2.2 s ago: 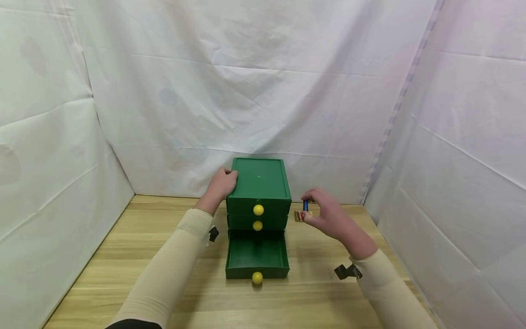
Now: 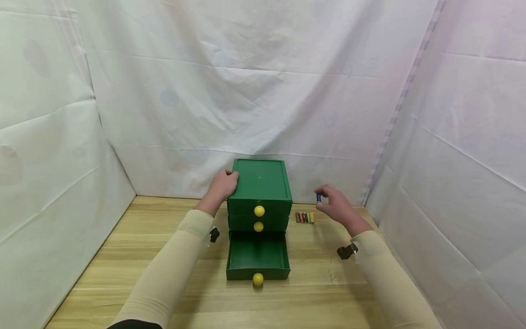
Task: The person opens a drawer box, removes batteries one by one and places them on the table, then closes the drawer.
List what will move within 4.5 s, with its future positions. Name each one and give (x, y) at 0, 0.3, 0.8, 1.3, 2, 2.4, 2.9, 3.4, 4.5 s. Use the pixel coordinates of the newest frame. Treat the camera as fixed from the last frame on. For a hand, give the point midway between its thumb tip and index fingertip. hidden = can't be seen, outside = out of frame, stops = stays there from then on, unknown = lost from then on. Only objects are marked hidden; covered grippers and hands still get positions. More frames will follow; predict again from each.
blue battery: (319, 197) (319, 196) (319, 196) (319, 196) (319, 204) (318, 209) (317, 213) (317, 217) hidden
right hand: (317, 199) (317, 198) (319, 197) (317, 197) (318, 205) (316, 211) (316, 215) (317, 217) unknown

